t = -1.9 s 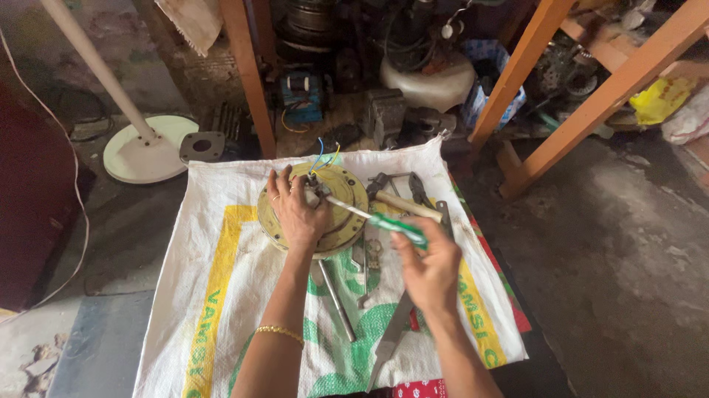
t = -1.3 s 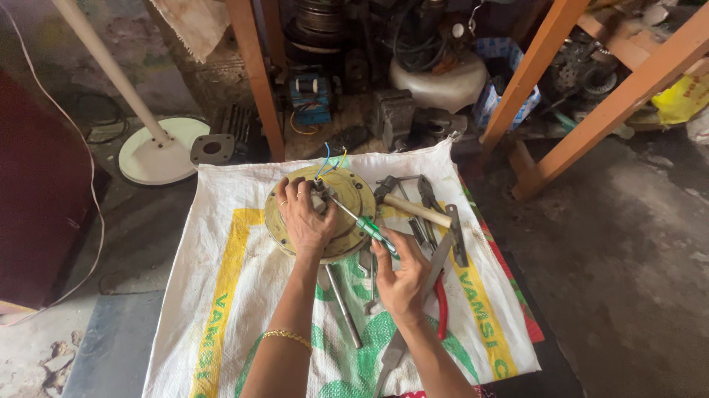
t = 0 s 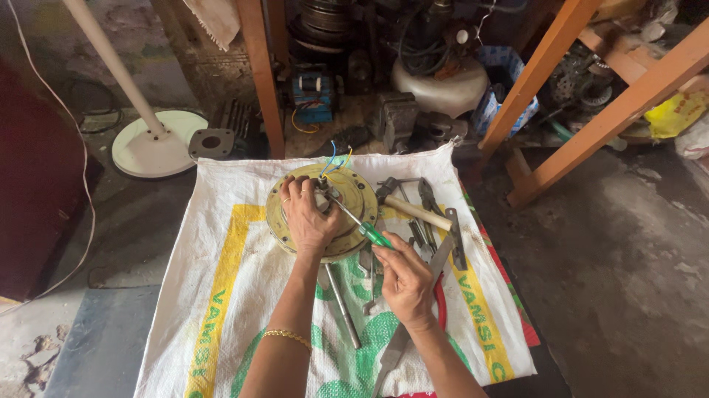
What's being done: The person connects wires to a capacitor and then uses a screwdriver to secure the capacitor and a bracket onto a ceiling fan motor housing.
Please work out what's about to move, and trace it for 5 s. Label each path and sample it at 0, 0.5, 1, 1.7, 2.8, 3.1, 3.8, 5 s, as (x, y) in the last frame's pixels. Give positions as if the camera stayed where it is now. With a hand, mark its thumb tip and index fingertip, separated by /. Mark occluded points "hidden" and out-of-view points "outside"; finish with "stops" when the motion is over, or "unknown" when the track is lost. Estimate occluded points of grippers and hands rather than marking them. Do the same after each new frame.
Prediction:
green-handled screwdriver: (363, 228) (363, 231) (363, 230) (362, 228) (362, 230) (373, 227) (388, 160) (366, 157)
left hand: (337, 202)/(316, 182) (339, 200)/(317, 182) (338, 200)/(316, 181) (333, 199)/(316, 181) (331, 201)/(317, 185) (339, 210)/(317, 187) (357, 218)/(283, 193) (354, 217)/(288, 193)
right hand: (388, 256)/(378, 243) (387, 261)/(377, 247) (387, 259)/(378, 246) (382, 256)/(369, 236) (372, 248)/(376, 232) (388, 241)/(391, 225) (383, 148)/(394, 125) (352, 146)/(375, 129)

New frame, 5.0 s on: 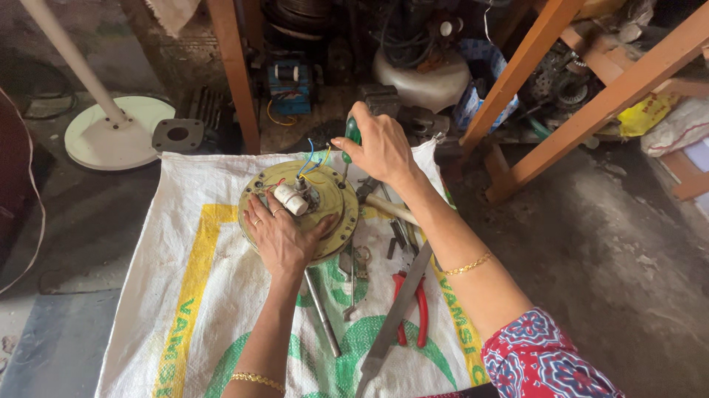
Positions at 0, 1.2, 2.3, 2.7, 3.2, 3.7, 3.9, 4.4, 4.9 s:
right hand: (333, 141)/(358, 124) (334, 141)/(357, 125) (338, 140)/(350, 121) (340, 107)/(347, 142) (354, 88)/(345, 118) (353, 87)/(349, 118) (356, 89)/(352, 119) (350, 89)/(344, 119) (358, 85)/(350, 114)

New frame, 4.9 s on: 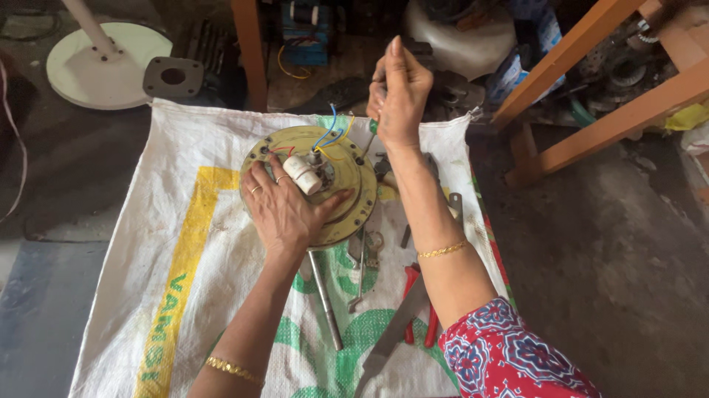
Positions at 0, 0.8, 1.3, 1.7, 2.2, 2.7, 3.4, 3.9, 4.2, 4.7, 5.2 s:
green-handled screwdriver: (373, 127) (398, 180) (393, 182) (297, 176) (202, 107) (243, 105) (248, 118) (274, 121) (264, 116) (259, 112) (257, 113)
left hand: (349, 193)/(265, 154) (344, 193)/(259, 155) (314, 198)/(261, 145) (308, 184)/(311, 169) (222, 118)/(213, 100) (244, 115)/(243, 108) (251, 136)/(250, 122) (268, 138)/(270, 130) (268, 136)/(260, 128) (276, 169)/(247, 167) (276, 170)/(252, 160)
right hand: (400, 44)/(383, 80) (434, 111)/(415, 138) (434, 115)/(411, 132) (314, 105)/(264, 96) (362, 157)/(362, 157) (352, 157)/(356, 159) (356, 154)/(359, 152) (204, 38)/(206, 63) (224, 31)/(237, 79) (213, 26)/(231, 74) (230, 12)/(233, 60)

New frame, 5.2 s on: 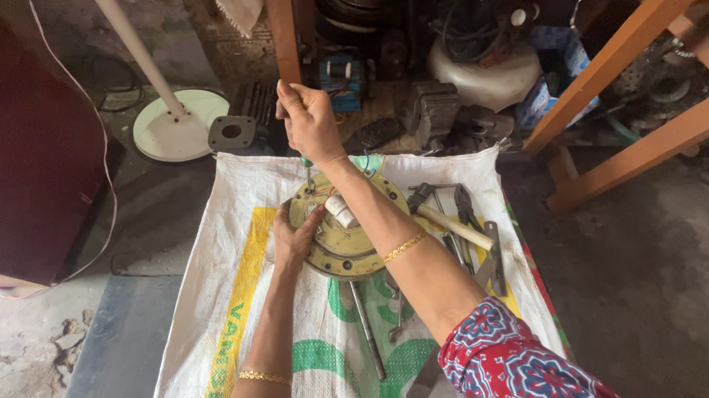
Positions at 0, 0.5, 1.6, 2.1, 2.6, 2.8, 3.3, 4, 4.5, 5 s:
green-handled screwdriver: (307, 160) (306, 163) (356, 276) (351, 272) stops
right hand: (284, 83)/(287, 119) (290, 81)/(290, 116) (354, 202)/(344, 224) (344, 202)/(337, 226) (340, 203)/(333, 229) (337, 205)/(331, 230) (336, 207)/(331, 234) (339, 209)/(332, 235) (332, 206)/(327, 234) (335, 201)/(331, 231)

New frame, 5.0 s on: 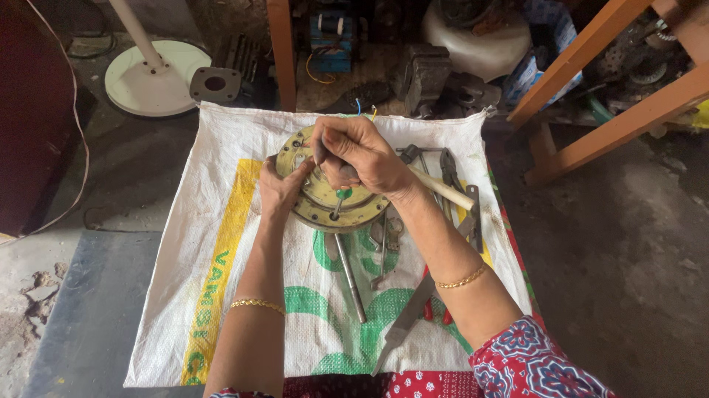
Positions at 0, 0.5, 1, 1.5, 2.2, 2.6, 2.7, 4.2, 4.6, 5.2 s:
green-handled screwdriver: (343, 193) (350, 173) (332, 181) (331, 186) (370, 187) (441, 235) stops
white cylindrical capacitor: (332, 155) (332, 155) (332, 155) (332, 155) (332, 155) (332, 155) (332, 155) (332, 155) (341, 143) (348, 158)
left hand: (311, 161)/(283, 158) (305, 161)/(282, 176) (301, 162)/(289, 176) (302, 163)/(289, 180) (306, 164)/(279, 179) (284, 153)/(265, 145) (285, 154)/(267, 139) (291, 193)/(273, 181) stops
right hand: (332, 129)/(325, 161) (366, 113)/(352, 142) (318, 124)/(311, 150) (323, 123)/(315, 150) (361, 116)/(353, 134) (404, 143)/(408, 149) (406, 121)/(411, 123) (353, 134)/(341, 113) (340, 151)/(328, 130) (323, 142)/(353, 119)

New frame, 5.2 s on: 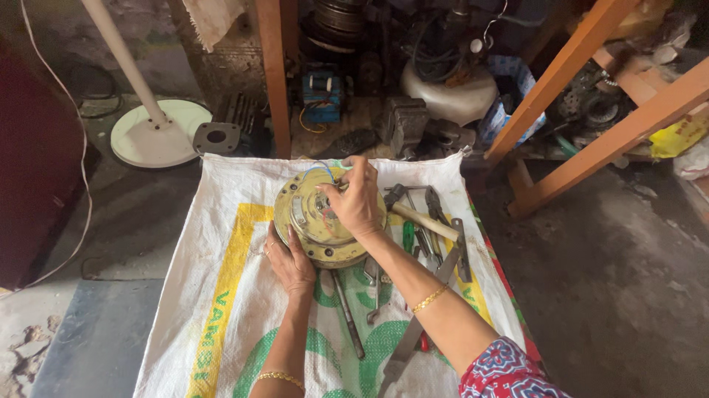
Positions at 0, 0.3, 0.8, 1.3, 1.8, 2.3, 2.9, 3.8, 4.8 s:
white cylindrical capacitor: (339, 197) (341, 201) (348, 200) (337, 193) (325, 186) (328, 190) hidden hidden (325, 189)
left hand: (291, 230)/(271, 221) (286, 230)/(270, 221) (327, 200)/(307, 176) (324, 192)/(319, 174) (264, 184)/(259, 162) (335, 214)/(322, 186) (324, 202)/(304, 179) (321, 204)/(310, 178) (286, 200)/(280, 201)
right hand: (318, 184)/(343, 164) (359, 155)/(373, 140) (359, 163)/(341, 149) (358, 185)/(353, 171) (417, 193)/(409, 187) (377, 170)/(348, 162) (374, 199)/(356, 182) (380, 151)/(336, 130) (385, 182)/(382, 204)

